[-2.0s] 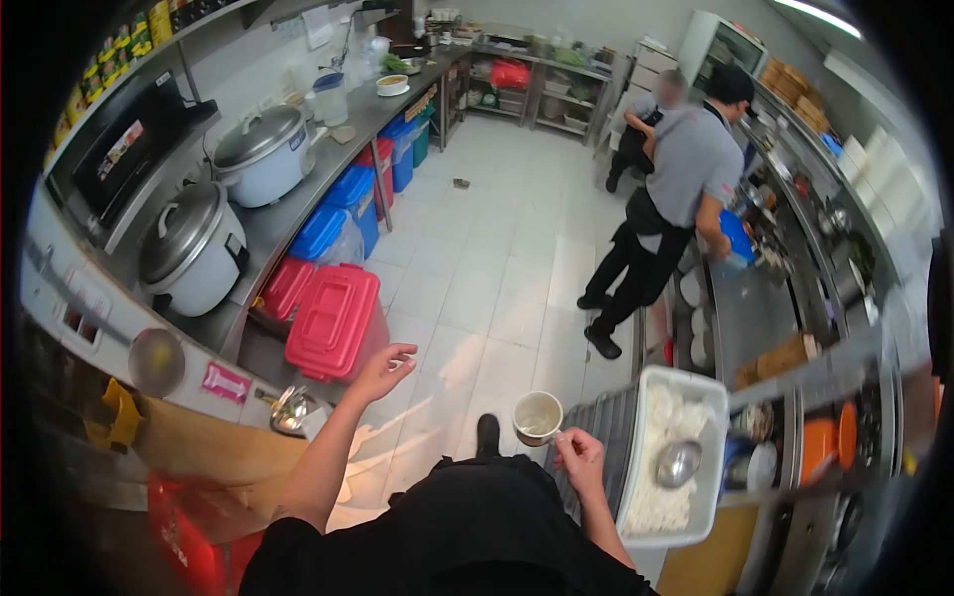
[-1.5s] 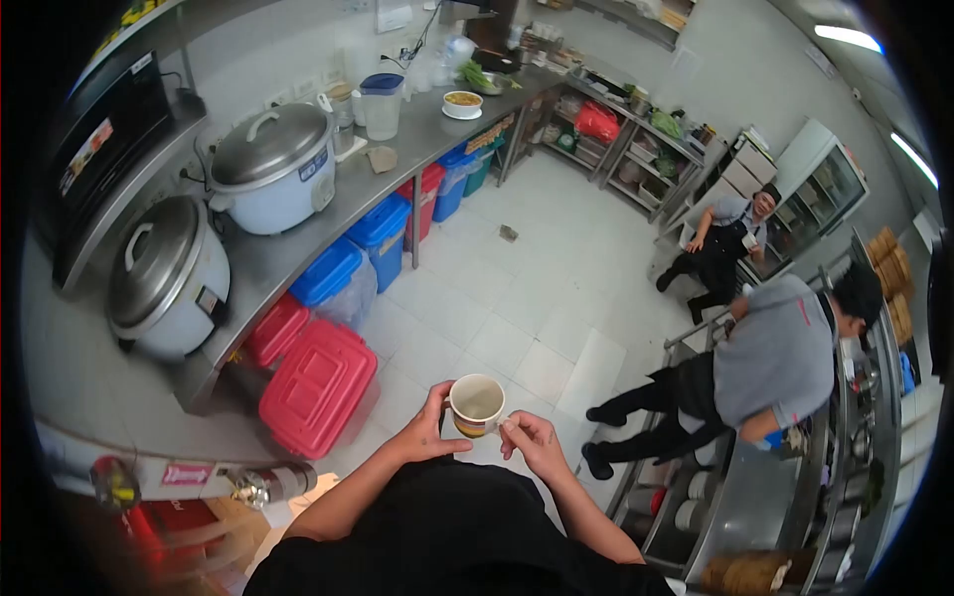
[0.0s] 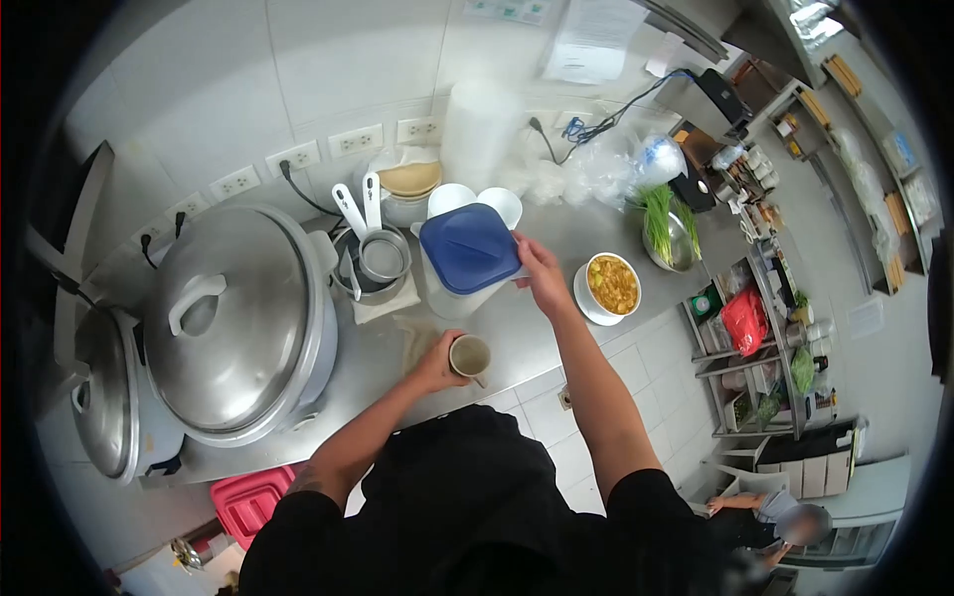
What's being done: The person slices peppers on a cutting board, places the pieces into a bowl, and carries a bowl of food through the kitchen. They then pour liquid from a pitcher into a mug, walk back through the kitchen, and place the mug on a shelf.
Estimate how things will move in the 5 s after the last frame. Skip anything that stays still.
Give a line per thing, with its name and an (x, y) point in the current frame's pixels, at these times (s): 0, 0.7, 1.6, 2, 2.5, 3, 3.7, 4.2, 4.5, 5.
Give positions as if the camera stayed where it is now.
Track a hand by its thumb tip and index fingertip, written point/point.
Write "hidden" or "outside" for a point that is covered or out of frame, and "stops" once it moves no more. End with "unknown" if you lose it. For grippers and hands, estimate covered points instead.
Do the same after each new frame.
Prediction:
clear plastic pitcher with blue lid: (467, 261) (542, 339) (530, 340) (526, 339) (522, 337) (523, 338) (539, 342) (550, 304) (489, 257) (464, 243)
left hand: (468, 381)/(464, 336) (467, 372)/(465, 320) (454, 392)/(443, 347) (478, 402)/(491, 361) (477, 406)/(488, 362) (477, 407)/(490, 362) (487, 404)/(501, 364) (508, 442)/(505, 412) (495, 493)/(481, 475) (473, 558)/(458, 551)
right hand: (526, 240)/(513, 236) (558, 349)/(568, 306) (534, 351)/(544, 307) (531, 352)/(538, 305) (524, 350)/(530, 302) (522, 350)/(531, 306) (560, 356)/(565, 314) (597, 308)/(597, 280) (548, 282)/(552, 254) (510, 364)/(504, 360)

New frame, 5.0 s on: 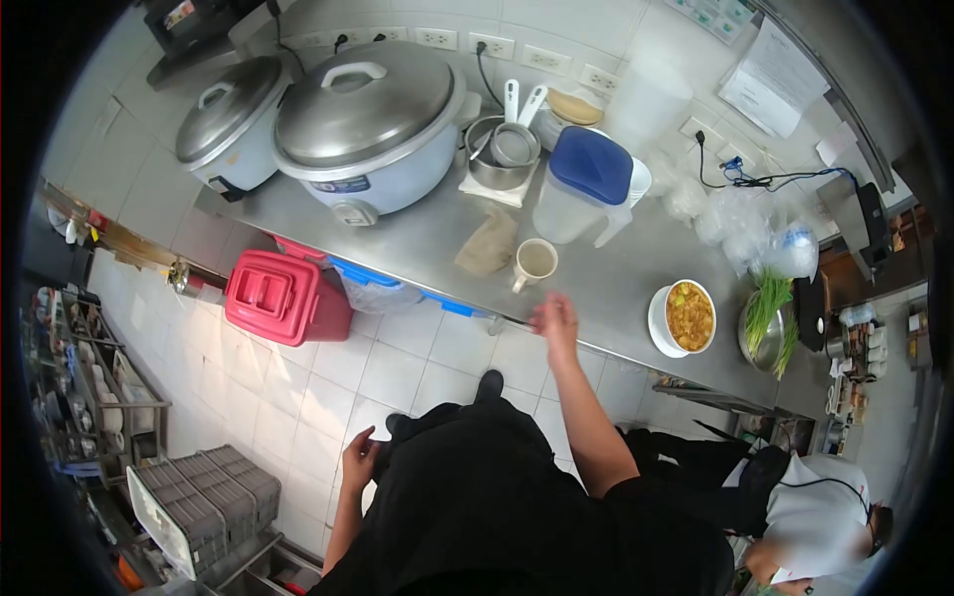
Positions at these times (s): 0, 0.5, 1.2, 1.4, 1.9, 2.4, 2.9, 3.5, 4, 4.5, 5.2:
striped ceramic mug: (535, 261) (531, 265) (256, 310) (168, 321) (96, 357) (88, 325) (68, 303) (65, 306) (50, 310) hidden hidden
left hand: (378, 445)/(373, 429) (311, 493)/(308, 485) (286, 508)/(288, 506) (283, 505)/(288, 506) (255, 474)/(262, 474) (134, 433)/(136, 435) (141, 400)/(147, 405) (78, 347)/(79, 349) (101, 349)/(105, 354) (95, 343)/(98, 344) (97, 305)/(101, 308)
right hand: (553, 293)/(552, 292) (521, 279)/(513, 281) (262, 327)/(270, 338) (175, 329)/(183, 336) (99, 350)/(106, 355) (89, 323)/(92, 328) (69, 300)/(73, 304) (67, 303)/(69, 304) (52, 304)/(54, 300) unknown

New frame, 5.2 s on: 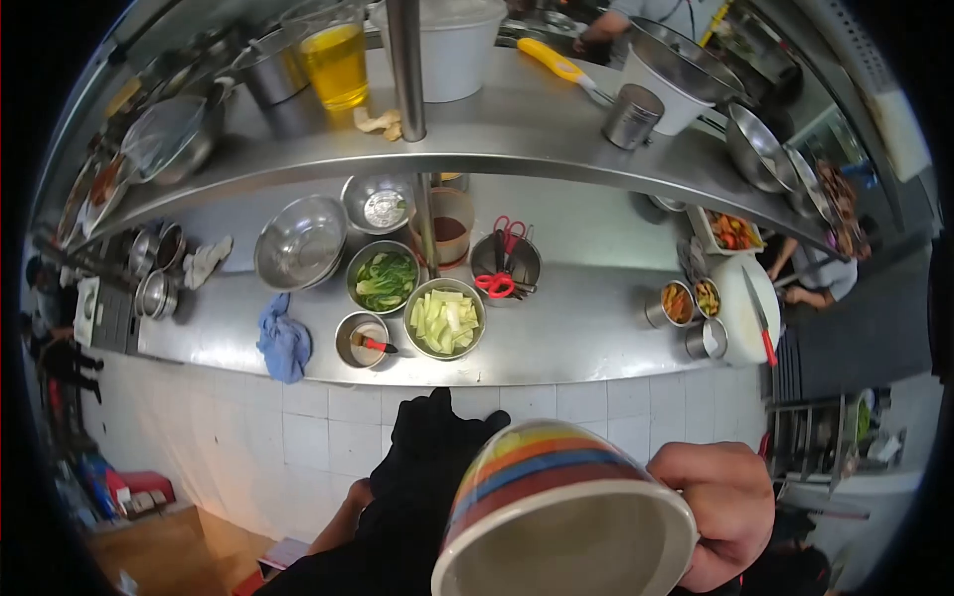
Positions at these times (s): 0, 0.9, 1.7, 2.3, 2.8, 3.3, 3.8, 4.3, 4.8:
striped ceramic mug: (563, 514) (592, 463) (583, 469) (599, 465) (592, 472) (585, 480) (584, 490) (537, 496) (548, 86)
left hand: (383, 488)/(379, 481) (356, 458)/(359, 456) (354, 441)/(358, 441) (360, 443)/(363, 442) (358, 442)/(362, 440) (351, 442)/(355, 441) (351, 441)/(354, 440) (349, 441)/(353, 440) (341, 439)/(345, 437)
right hand: outside/(651, 529) (677, 563)/(690, 508) (656, 591)/(688, 533) (645, 559)/(699, 509) (644, 532)/(701, 485) (647, 537)/(697, 487) (655, 579)/(717, 534) (600, 581)/(664, 530) (610, 110)/(598, 168)

